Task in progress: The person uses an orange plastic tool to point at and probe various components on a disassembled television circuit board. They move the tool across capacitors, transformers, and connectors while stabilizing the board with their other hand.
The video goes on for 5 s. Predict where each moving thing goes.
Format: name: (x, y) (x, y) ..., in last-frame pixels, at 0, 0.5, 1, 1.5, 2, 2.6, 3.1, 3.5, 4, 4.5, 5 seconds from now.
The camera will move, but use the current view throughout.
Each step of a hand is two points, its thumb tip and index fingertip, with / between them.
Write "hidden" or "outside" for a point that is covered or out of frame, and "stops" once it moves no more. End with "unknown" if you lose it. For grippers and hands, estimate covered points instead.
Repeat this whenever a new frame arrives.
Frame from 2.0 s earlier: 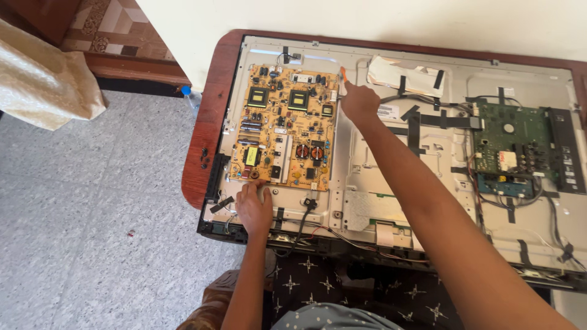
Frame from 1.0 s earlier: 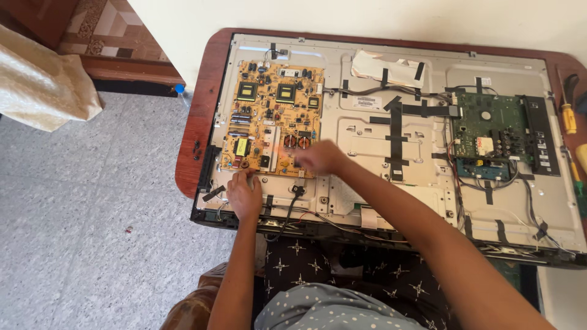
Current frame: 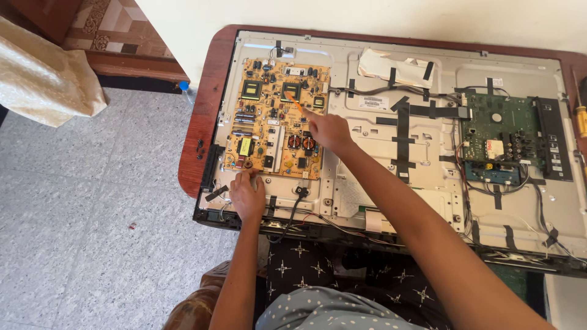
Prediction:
orange plastic toothbrush: (298, 105) (309, 108) (322, 114) (332, 136) (331, 127) (317, 175) (322, 165) (316, 157) (333, 141) (328, 140) (323, 129)
right hand: (314, 121)/(306, 108) (319, 123)/(310, 108) (333, 132)/(325, 117) (349, 150)/(340, 138) (343, 146)/(335, 130) (342, 183)/(329, 174) (330, 174)/(318, 161) (328, 169)/(319, 153) (339, 163)/(333, 148) (343, 155)/(336, 140) (341, 144)/(334, 130)

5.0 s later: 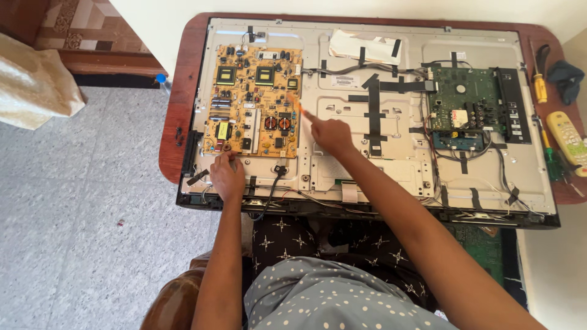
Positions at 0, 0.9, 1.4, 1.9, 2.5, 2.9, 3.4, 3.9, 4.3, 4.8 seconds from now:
orange plastic toothbrush: (300, 108) (302, 130) (316, 133) (321, 144) (280, 138) (251, 145) (242, 149) (248, 154) (243, 173) (210, 146)
left hand: (237, 160)/(234, 155) (237, 160)/(233, 153) (237, 160)/(233, 154) (236, 161)/(232, 154) (235, 161)/(232, 155) (229, 162)/(223, 153) (228, 161)/(224, 153) (229, 161)/(227, 155) (238, 165)/(227, 158) (209, 162)/(202, 147)
right hand: (318, 122)/(311, 109) (324, 142)/(322, 140) (328, 155)/(318, 140) (332, 162)/(323, 150) (292, 153)/(284, 140) (269, 159)/(257, 147) (260, 165)/(249, 149) (263, 174)/(254, 152) (252, 185)/(247, 167) (294, 176)/(297, 159)

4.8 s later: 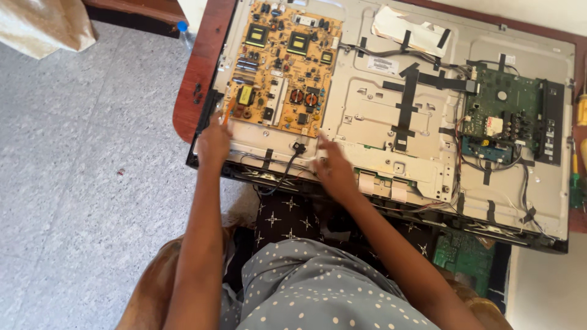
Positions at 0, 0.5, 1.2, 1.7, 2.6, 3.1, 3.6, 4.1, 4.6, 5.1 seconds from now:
orange plastic toothbrush: (227, 114) (221, 95) (226, 95) (223, 105) (223, 128) (225, 121) (228, 119) (238, 100) (245, 106) (240, 112)
left hand: (223, 130)/(218, 113) (219, 104)/(214, 104) (223, 102)/(219, 103) (213, 116)/(213, 106) (216, 149)/(215, 138) (220, 140)/(217, 128) (223, 138)/(221, 127) (230, 115)/(229, 107) (239, 121)/(236, 113) (231, 133)/(230, 123)
right hand: (312, 159)/(317, 143) (362, 166)/(368, 144) (360, 167)/(362, 148) (360, 168)/(362, 147) stops

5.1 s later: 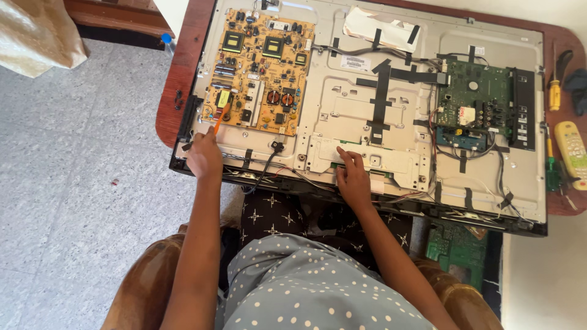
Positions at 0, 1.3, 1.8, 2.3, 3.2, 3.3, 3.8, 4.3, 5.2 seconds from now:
orange plastic toothbrush: (221, 117) (226, 126) (236, 90) (238, 99) (247, 105) (246, 102) (242, 122) (237, 136) (216, 81)
left hand: (212, 138)/(211, 129) (217, 143)/(219, 133) (230, 95)/(225, 104) (231, 115)/(231, 111) (239, 119)/(239, 109) (238, 114)/(234, 112) (235, 139)/(234, 130) (231, 152)/(230, 143) (209, 96)/(210, 91)

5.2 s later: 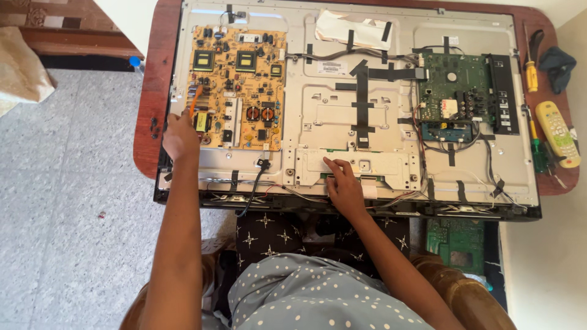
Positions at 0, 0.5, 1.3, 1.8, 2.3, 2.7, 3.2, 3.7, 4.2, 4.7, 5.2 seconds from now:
orange plastic toothbrush: (194, 104) (196, 103) (187, 94) (191, 94) (192, 95) (195, 108) (187, 116) (192, 88) (199, 89) (207, 95) (214, 95)
left hand: (188, 119)/(189, 114) (190, 120)/(189, 117) (184, 106)/(185, 104) (188, 107)/(186, 103) (189, 114)/(190, 111) (192, 128)/(190, 121) (184, 131)/(181, 124) (189, 101)/(188, 99) (194, 105)/(195, 101) (204, 111)/(204, 107) (210, 112)/(210, 107)

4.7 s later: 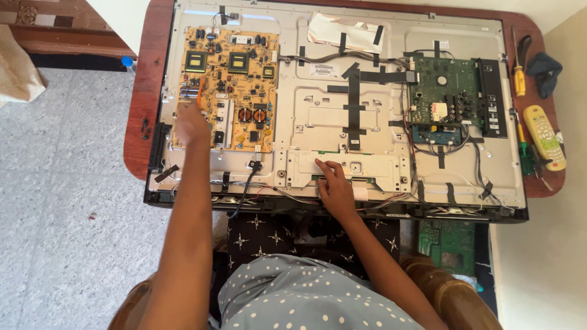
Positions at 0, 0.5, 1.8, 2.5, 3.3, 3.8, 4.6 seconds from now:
orange plastic toothbrush: (199, 95) (207, 95) (225, 129) (223, 139) (256, 88) (265, 71) (279, 85)
left hand: (196, 111)/(196, 107) (203, 112)/(203, 108) (228, 144)/(220, 137) (243, 149)/(240, 146) (235, 167)/(225, 147) stops
right hand: (319, 182)/(318, 161) (320, 182)/(318, 161) (309, 180)/(306, 159) (244, 158)/(241, 146) (275, 103)/(270, 92) (280, 89)/(265, 76) (303, 104)/(287, 86)

